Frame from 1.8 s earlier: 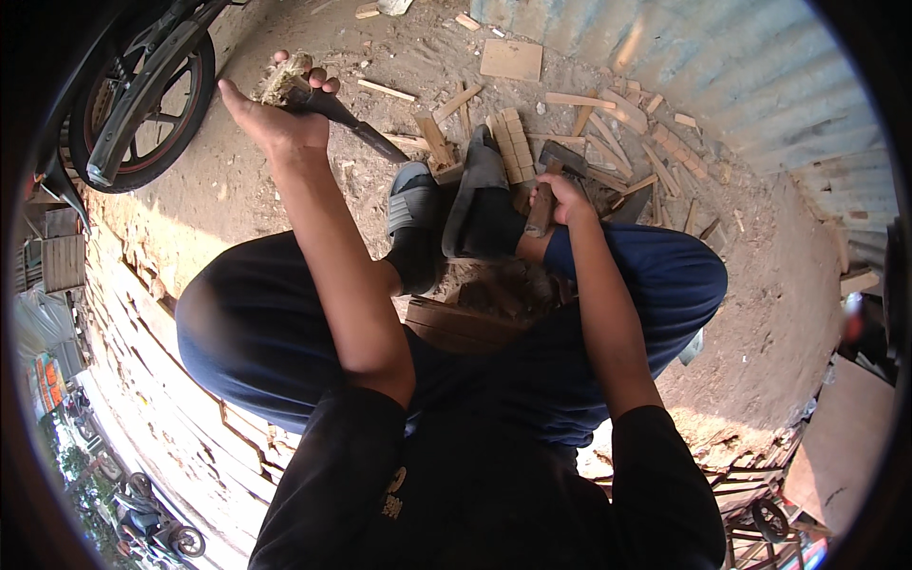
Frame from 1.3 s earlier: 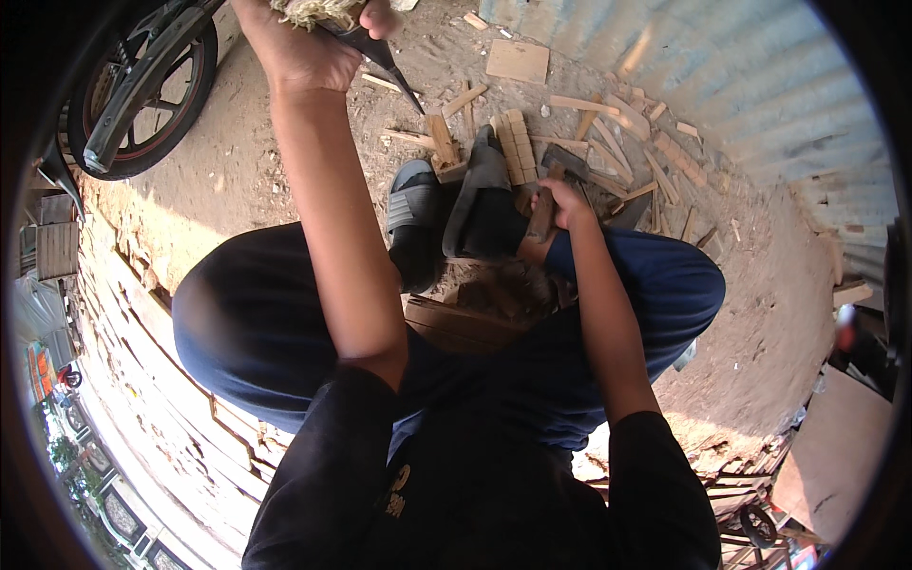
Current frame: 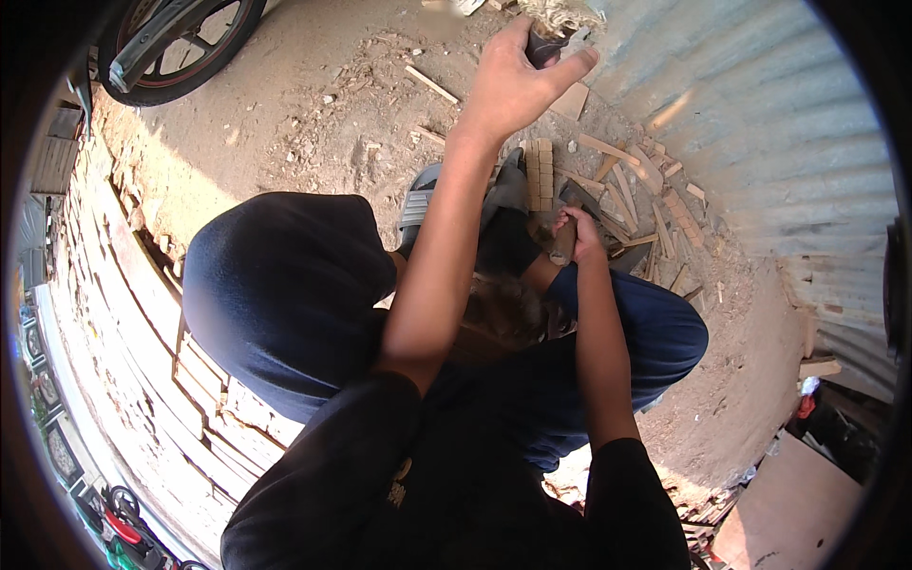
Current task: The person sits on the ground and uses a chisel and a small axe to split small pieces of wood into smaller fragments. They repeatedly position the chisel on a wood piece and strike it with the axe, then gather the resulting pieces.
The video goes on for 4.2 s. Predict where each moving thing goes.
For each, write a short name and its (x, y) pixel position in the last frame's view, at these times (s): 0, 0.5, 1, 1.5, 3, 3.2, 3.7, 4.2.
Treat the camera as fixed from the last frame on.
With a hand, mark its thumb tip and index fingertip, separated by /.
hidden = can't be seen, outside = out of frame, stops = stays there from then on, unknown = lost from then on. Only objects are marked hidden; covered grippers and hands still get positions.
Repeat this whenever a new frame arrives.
chisel with frayed wooden handle: (542, 50) (467, 84) (490, 84) (527, 77) (516, 83) (508, 22) (485, 17) (490, 55)
left hand: (576, 54)/(555, 51) outside/(495, 4) outside/(509, 12) (553, 1)/(522, 12) (544, 13)/(526, 18) (554, 19)/(543, 9) (572, 35)/(563, 26) (581, 46)/(573, 52)

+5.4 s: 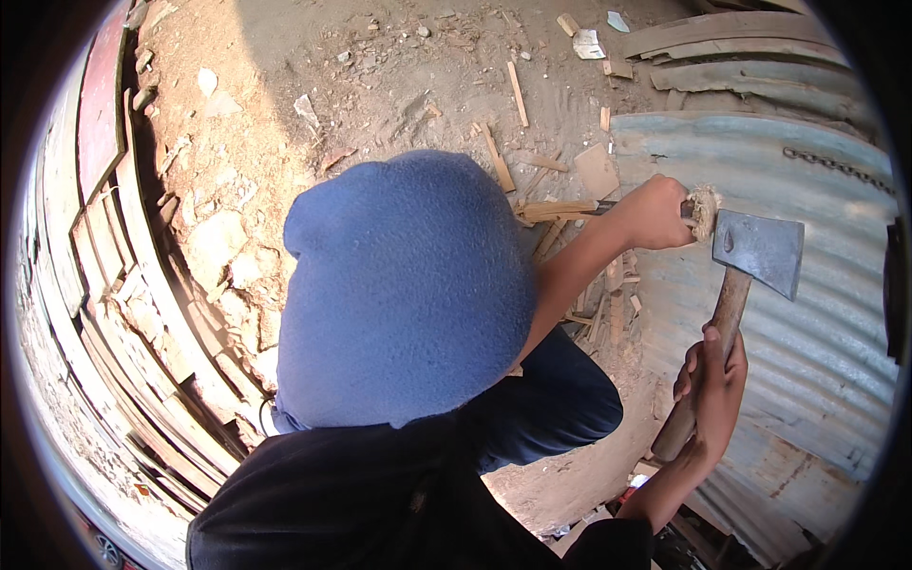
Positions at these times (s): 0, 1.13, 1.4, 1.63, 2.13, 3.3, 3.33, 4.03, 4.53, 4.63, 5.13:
chisel with frayed wooden handle: (648, 212) (665, 215) (665, 215) (665, 215) (665, 215) (622, 204) (620, 210) (584, 194) (584, 158) (591, 166) (588, 165)
small axe with wooden handle: (727, 321) (694, 298) (798, 346) (734, 290) (803, 362) (556, 321) (555, 327) (508, 276) (559, 301) (562, 303) (554, 256)
short partly split wood piece: (556, 211) (556, 211) (556, 211) (556, 211) (556, 211) (549, 220) (546, 227) (556, 208) (545, 189) (553, 187) (551, 184)
left hand: (685, 226)/(674, 219) outside/(525, 2) (518, 0)/(520, 4) (523, 1)/(529, 5) (542, 19)/(548, 25) (637, 167)/(620, 176) (634, 166)/(619, 178) (624, 152)/(607, 167) (615, 112)/(597, 122) (550, 61)/(573, 97) (555, 92)/(570, 115)
right hand: (709, 319)/(701, 320) (690, 302)/(681, 305) (787, 351)/(767, 343) (720, 301)/(709, 305) (797, 339)/(779, 329) (544, 321)/(537, 328) (545, 322)/(538, 328) (480, 269)/(482, 271) (540, 295)/(542, 299) (544, 295)/(546, 300) (527, 244)/(532, 249)

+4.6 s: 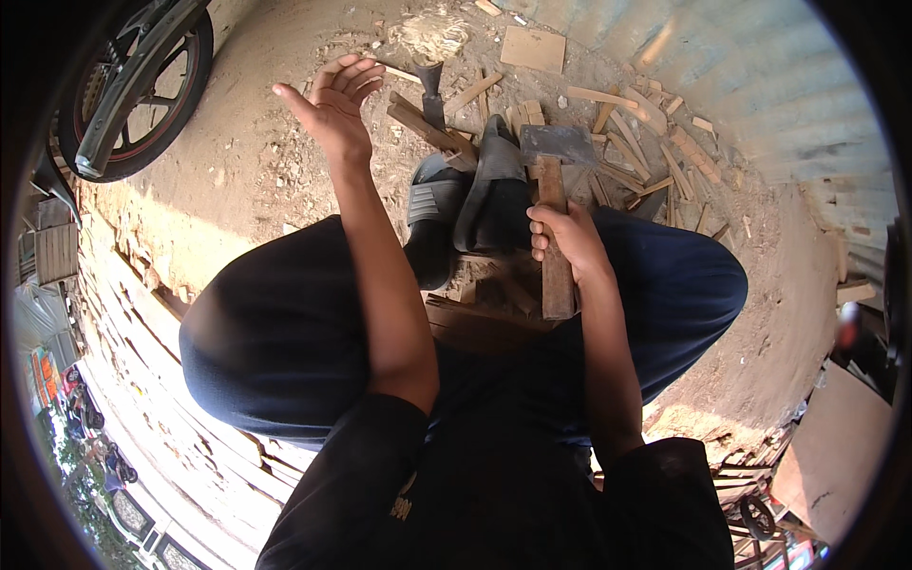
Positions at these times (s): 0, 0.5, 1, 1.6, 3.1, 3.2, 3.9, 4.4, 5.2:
chisel with frayed wooden handle: (430, 77) (428, 79) (445, 84) (483, 66) (550, 86) (556, 90) (538, 95) (589, 90) (516, 43)
small axe with wooden handle: (551, 202) (477, 178) (496, 179) (524, 168) (578, 185) stops
short partly split wood piece: (425, 127) (420, 127) (435, 125) (460, 127) (483, 131) (485, 128) (492, 134) (462, 139) (486, 119)
left hand: (277, 97)/(352, 63) (337, 80)/(400, 58) (355, 74)/(429, 55) (404, 53)/(487, 68) (485, 100)/(495, 114) (455, 93)/(491, 108) (509, 135)/(492, 127) (503, 129)/(485, 136) (499, 132)/(502, 116)
right hand: (529, 210)/(538, 212) (451, 190)/(462, 188) (470, 197)/(481, 192) (497, 182)/(509, 182) (579, 38)/(577, 44) (584, 47)/(579, 55) (548, 64)/(549, 74) (607, 46)/(609, 50) outside

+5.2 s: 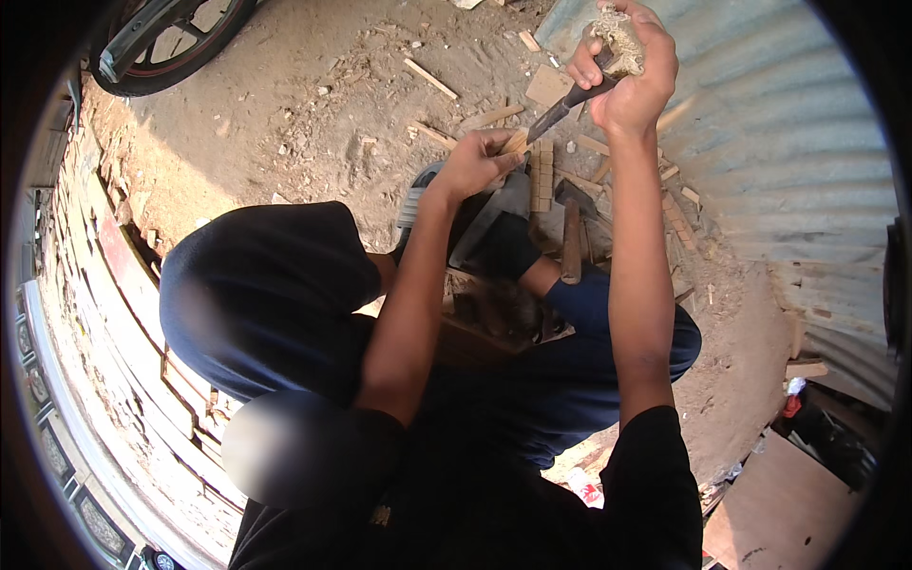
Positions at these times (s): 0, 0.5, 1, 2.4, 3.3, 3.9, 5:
chisel with frayed wooden handle: (581, 91) (570, 86) (591, 84) (586, 73) (594, 62) (612, 100) (611, 117)
small axe with wooden handle: (573, 225) (573, 225) (573, 225) (573, 225) (601, 205) (746, 180) (738, 143)
left hand: (521, 160)/(527, 147) (515, 151)/(526, 132) (514, 141)/(516, 131) (614, 70)/(616, 38) (628, 73)/(612, 74) (631, 102)/(623, 100) (637, 109)/(626, 108)
right hand: (643, 24)/(608, 7) (623, 6)/outside (659, 24)/outside (629, 4)/outside (592, 201)/(589, 207) (731, 226)/(719, 212) (748, 199)/(735, 203)

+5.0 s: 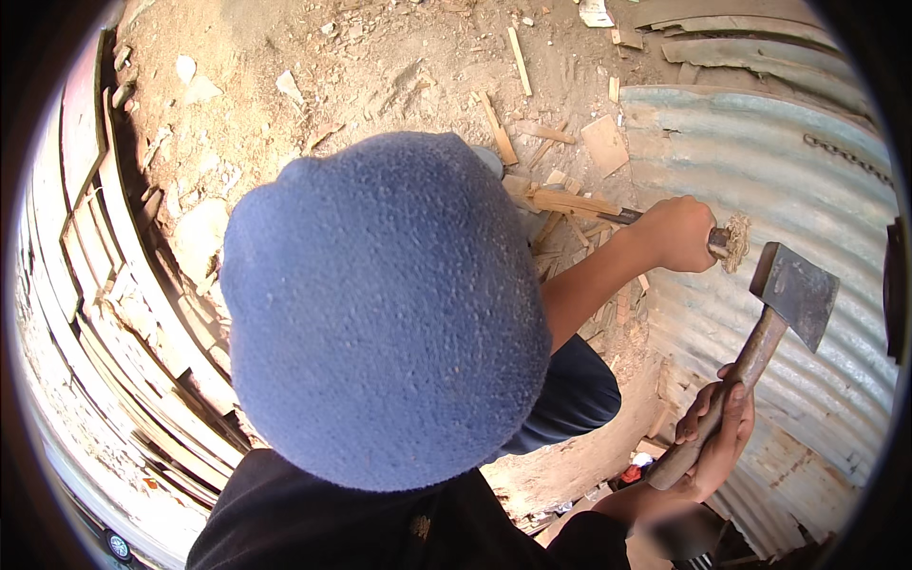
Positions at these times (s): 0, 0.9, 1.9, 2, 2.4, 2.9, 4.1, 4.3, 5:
chisel with frayed wooden handle: (670, 231) (670, 209) (634, 195) (634, 195) (564, 179) (561, 193) (617, 119) (621, 109) (621, 120)
small axe with wooden handle: (758, 349) (776, 371) (744, 364) (799, 419) (670, 324) (588, 287) (553, 268) stops
short partly split wood piece: (573, 205) (573, 205) (573, 205) (573, 205) hidden hidden (574, 156) (573, 154) (582, 171)
left hand: (702, 255)/(692, 242) (679, 251)/(673, 213) (607, 94)/(595, 101) (600, 99)/(583, 109) (660, 101)/(660, 159) (592, 89)/(632, 162) (666, 67)/(654, 115) (655, 59)/(646, 110) (666, 150)/(640, 130)
right hand: (744, 383)/(729, 371) (736, 366)/(726, 365) (724, 389)/(711, 377) (784, 431)/(777, 407) (643, 333)/(636, 335) (581, 271)/(574, 278) (525, 146)/(534, 142) (526, 146)/(533, 142) (532, 153)/(535, 147)

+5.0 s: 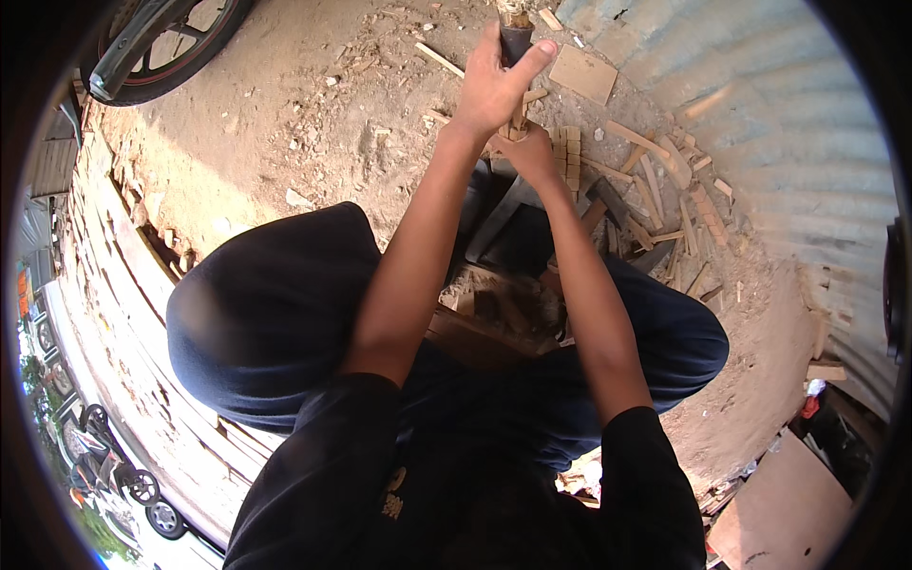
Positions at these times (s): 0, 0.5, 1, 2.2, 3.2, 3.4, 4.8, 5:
chisel with frayed wooden handle: (516, 50) (553, 40) (544, 19) (549, 31) (581, 50) (587, 53) (610, 72) (612, 79)
small axe with wooden handle: (594, 212) (594, 212) (594, 212) (594, 212) (612, 226) (649, 222) hidden (636, 103)
short partly split wood piece: (517, 123) (510, 116) (495, 105) (498, 106) (517, 133) (517, 123) (533, 133) (531, 137)
left hand: (544, 42)/(527, 45) (551, 43)/(558, 57) (553, 66)/(547, 67) (530, 54)/(535, 78) (535, 79)/(549, 96) (542, 88)/(553, 103) (560, 98)/(571, 113) (562, 104)/(570, 117)
right hand: (489, 136)/(498, 127) (548, 19)/(533, 27) outside outside/(530, 24) (602, 196)/(598, 203) (658, 196)/(651, 211) unknown

